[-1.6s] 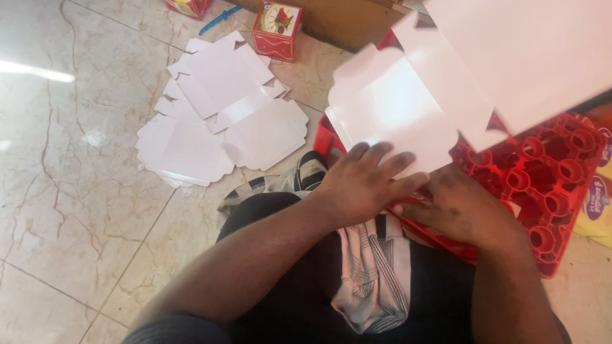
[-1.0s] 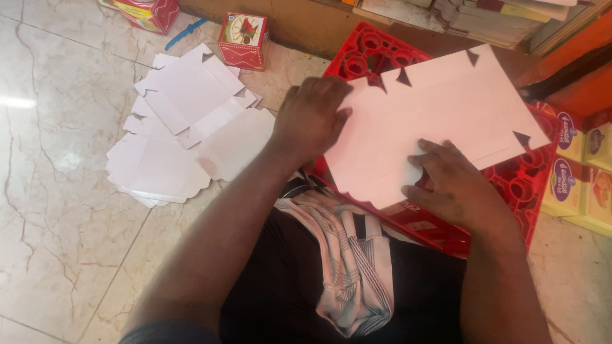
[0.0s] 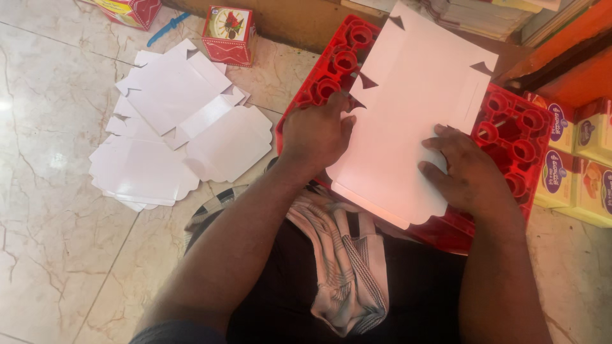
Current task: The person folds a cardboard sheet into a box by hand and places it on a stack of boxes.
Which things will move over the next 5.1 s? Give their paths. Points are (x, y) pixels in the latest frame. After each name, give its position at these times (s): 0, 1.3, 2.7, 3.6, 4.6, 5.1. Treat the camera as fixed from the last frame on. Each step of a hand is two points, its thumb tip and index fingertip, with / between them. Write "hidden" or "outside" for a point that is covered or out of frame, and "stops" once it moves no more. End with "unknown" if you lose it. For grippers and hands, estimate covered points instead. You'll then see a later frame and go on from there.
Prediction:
white die-cut cardboard box sheet with red and yellow print: (413, 115) (409, 95) (414, 91) (378, 91) (318, 116) (320, 114)
left hand: (350, 121)/(342, 108) (380, 178)/(366, 166) (325, 165)/(319, 103) (372, 201)/(367, 144) (379, 170)/(380, 149) (383, 163)/(372, 133)
right hand: (425, 166)/(430, 144) (404, 184)/(416, 160) (377, 217)/(401, 163) (410, 196)/(417, 182) (418, 180)/(425, 180) (362, 202)/(390, 158)

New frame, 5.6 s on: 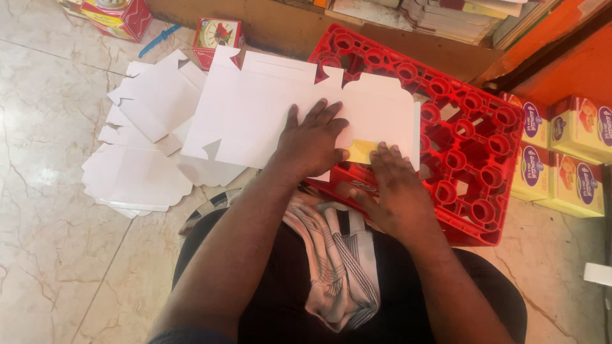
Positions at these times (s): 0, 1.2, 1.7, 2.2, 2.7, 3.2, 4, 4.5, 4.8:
white die-cut cardboard box sheet with red and yellow print: (304, 113) (307, 112) (320, 114) (345, 110) (340, 114) (342, 116) (346, 114) stops
left hand: (345, 156)/(344, 122) (340, 155)/(345, 126) (350, 159)/(358, 134) (339, 171)/(336, 153) (351, 185)/(343, 166) (355, 154)/(356, 133) (344, 153)/(346, 121) (345, 150)/(343, 127) (346, 141)/(345, 130)
right hand: (352, 194)/(376, 153) (345, 214)/(360, 157) (349, 197)/(377, 152) (362, 189)/(373, 152) (360, 189)/(375, 155) (358, 190)/(376, 155) (348, 198)/(367, 153) (342, 202)/(351, 145) (340, 204)/(346, 147)

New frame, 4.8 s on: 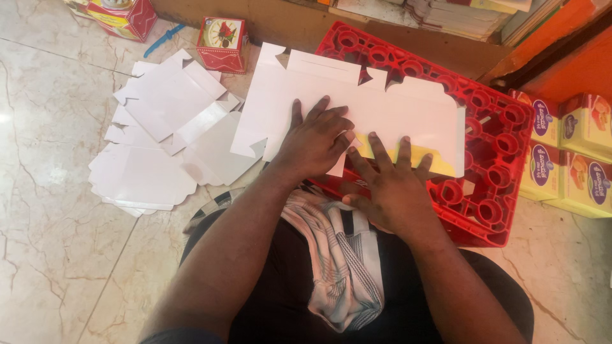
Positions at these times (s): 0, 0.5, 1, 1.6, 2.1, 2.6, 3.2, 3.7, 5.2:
white die-cut cardboard box sheet with red and yellow print: (352, 113) (378, 120) (398, 119) (397, 115) (402, 105) (395, 110) (395, 115) (399, 114) (417, 119)
left hand: (350, 140)/(349, 128) (354, 156)/(353, 133) (345, 172)/(349, 151) (354, 138)/(341, 128) (354, 137)/(346, 108) (331, 134)/(325, 102) (328, 136)/(324, 107) (329, 150)/(323, 116) (340, 150)/(337, 152)
right hand: (344, 202)/(350, 146) (372, 189)/(381, 155) (387, 184)/(401, 154) (390, 193)/(402, 157) (348, 194)/(372, 136) (344, 191)/(368, 141) (305, 203)/(329, 133) (337, 195)/(361, 141) (365, 184)/(390, 148)

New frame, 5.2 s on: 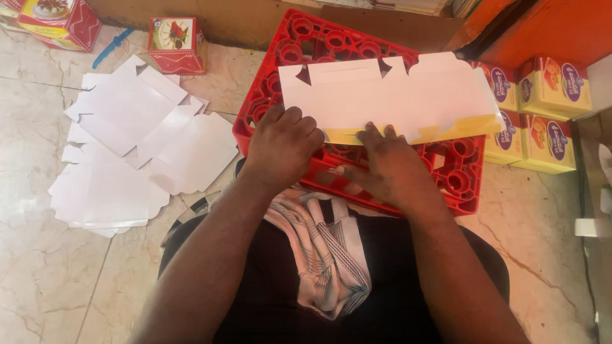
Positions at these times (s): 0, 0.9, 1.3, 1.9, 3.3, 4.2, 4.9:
white die-cut cardboard box sheet with red and yellow print: (387, 101) (376, 115) (364, 107) (312, 115) (283, 110) stops
left hand: (315, 142)/(313, 144) (320, 137)/(310, 118) (330, 159)/(312, 138) (326, 152)/(301, 136) (322, 151)/(309, 125) (333, 154)/(315, 125) (329, 170)/(312, 132)
right hand: (345, 173)/(365, 134) (355, 174)/(375, 163) (345, 161)/(362, 141) (289, 234)/(300, 207) (366, 142)/(369, 139) (362, 175)/(380, 130) (343, 177)/(359, 139)

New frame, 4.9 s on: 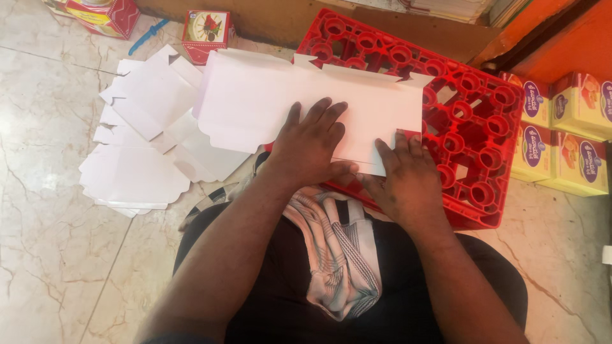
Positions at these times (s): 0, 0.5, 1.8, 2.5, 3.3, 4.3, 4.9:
white die-cut cardboard box sheet with red and yellow print: (314, 107) (312, 116) (320, 111) (319, 111) (330, 114) (365, 106) (357, 107)
left hand: (350, 170)/(336, 130) (333, 161)/(336, 147) (346, 137)/(330, 109) (326, 146)/(307, 107) (344, 152)/(322, 108) (353, 139)/(351, 131) (347, 133)/(346, 118)
right hand: (363, 178)/(383, 141) (375, 171)/(381, 144) (333, 184)/(355, 127) (342, 189)/(359, 134) (338, 196)/(355, 139) (360, 180)/(392, 123) (339, 191)/(353, 134)

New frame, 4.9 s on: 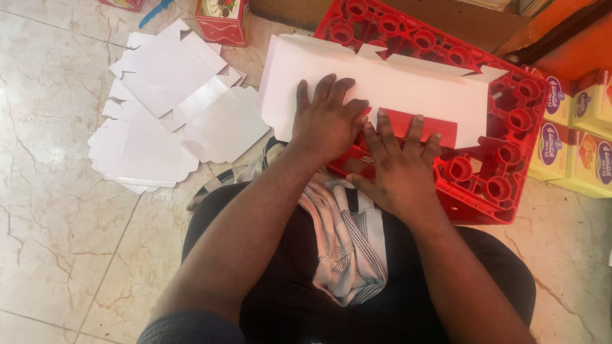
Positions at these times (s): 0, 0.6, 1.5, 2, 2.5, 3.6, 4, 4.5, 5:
white die-cut cardboard box sheet with red and yellow print: (377, 96) (387, 93) (392, 109) (391, 103) (423, 108) (447, 133) (442, 131) (437, 129) (431, 140)
left hand: (363, 122)/(363, 106) (373, 165)/(368, 126) (362, 156)/(374, 131) (359, 165)/(364, 136) (393, 160)/(393, 131) (366, 145)/(371, 141) (373, 136)/(369, 129) (336, 124)/(332, 83) (282, 62)/(244, 18)
right hand: (351, 181)/(370, 123) (353, 177)/(375, 125) (357, 182)/(391, 134) (364, 184)/(383, 132) (382, 194)/(412, 133) (387, 172)/(401, 145) (357, 192)/(384, 138) (371, 192)/(396, 137) (560, 246)/outside

